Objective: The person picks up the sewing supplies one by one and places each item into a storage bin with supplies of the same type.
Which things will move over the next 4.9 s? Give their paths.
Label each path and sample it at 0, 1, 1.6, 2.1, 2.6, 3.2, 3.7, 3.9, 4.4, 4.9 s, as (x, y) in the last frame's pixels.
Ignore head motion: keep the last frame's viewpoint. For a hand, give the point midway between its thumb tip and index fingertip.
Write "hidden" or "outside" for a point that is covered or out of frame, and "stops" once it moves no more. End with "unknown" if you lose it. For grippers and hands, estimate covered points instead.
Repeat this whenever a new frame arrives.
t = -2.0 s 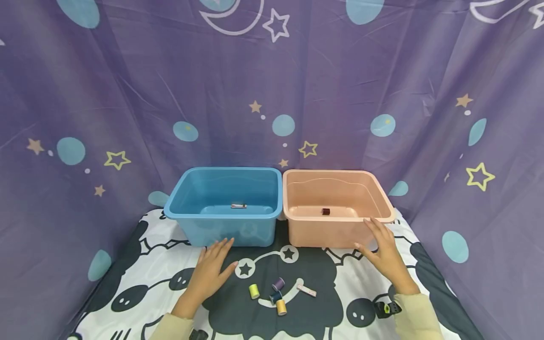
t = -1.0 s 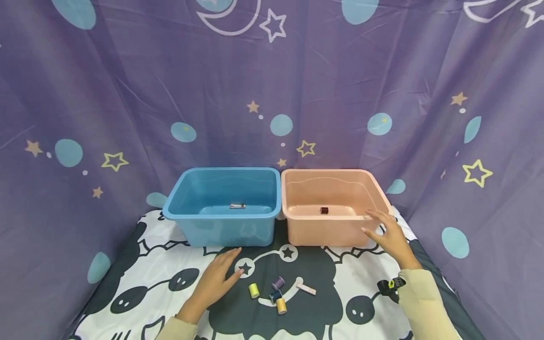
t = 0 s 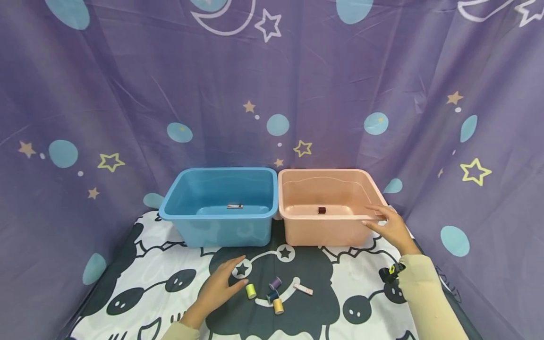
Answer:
left hand: (240, 268) (243, 274) (242, 277) (242, 278) (244, 282) (246, 288) stops

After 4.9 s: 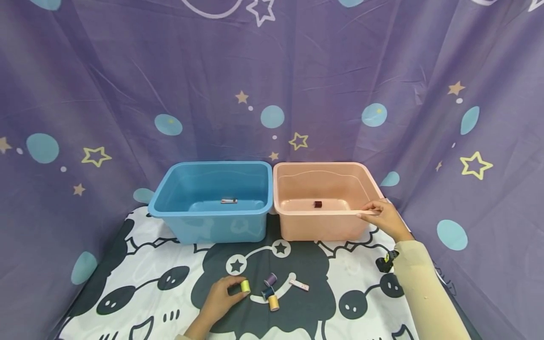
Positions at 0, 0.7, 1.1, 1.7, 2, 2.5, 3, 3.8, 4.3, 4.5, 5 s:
yellow-green thread spool: (245, 286) (247, 285) (248, 281) (253, 276) (256, 274) (259, 268) (263, 265) (270, 257) (274, 254) (274, 251) (277, 246)
left hand: (241, 287) (243, 285) (244, 281) (249, 275) (252, 273) (255, 268) (258, 264) (265, 258) (268, 253) (269, 252) (271, 245)

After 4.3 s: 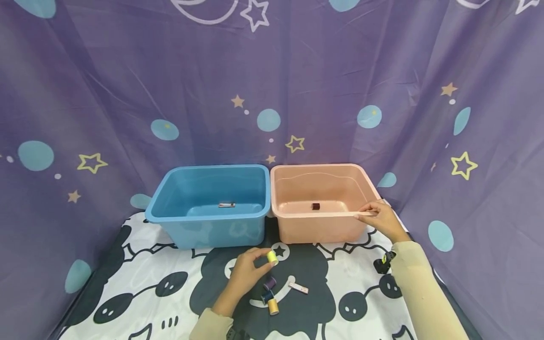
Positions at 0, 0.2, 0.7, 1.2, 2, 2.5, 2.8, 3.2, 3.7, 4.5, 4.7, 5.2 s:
yellow-green thread spool: (272, 257) (272, 254) (275, 249) (278, 241) (283, 233) (286, 231) (287, 227) (289, 224) (290, 220) (292, 213) (294, 210) (298, 206)
left hand: (267, 256) (267, 255) (269, 248) (273, 241) (277, 232) (280, 229) (281, 226) (283, 223) (283, 219) (287, 212) (288, 210) (293, 206)

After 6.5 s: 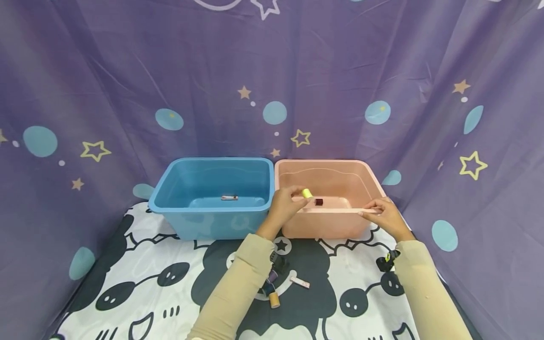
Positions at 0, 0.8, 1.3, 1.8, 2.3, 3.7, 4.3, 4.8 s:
left hand: (302, 194) (301, 192) (299, 193) (298, 194) (299, 193) (299, 197) (294, 205) (288, 215)

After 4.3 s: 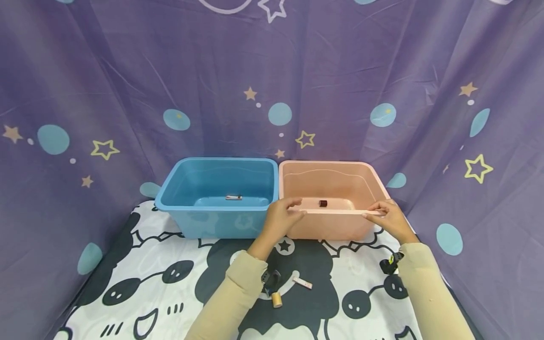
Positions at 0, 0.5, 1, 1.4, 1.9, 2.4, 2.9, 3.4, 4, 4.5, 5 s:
left hand: (298, 205) (291, 215) (286, 227) (279, 237) (276, 248) (273, 256) (270, 262) (268, 267) (269, 269) (271, 272) (271, 274)

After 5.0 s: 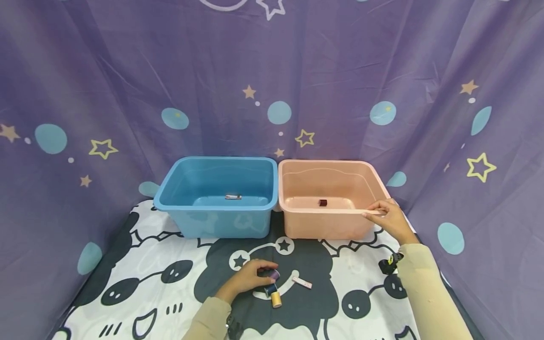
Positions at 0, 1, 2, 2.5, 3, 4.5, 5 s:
purple thread spool: (275, 276) (274, 276) (273, 274) (272, 263) (274, 257) (287, 236) (291, 233)
left hand: (270, 274) (269, 275) (269, 273) (268, 262) (269, 257) (282, 236) (286, 233)

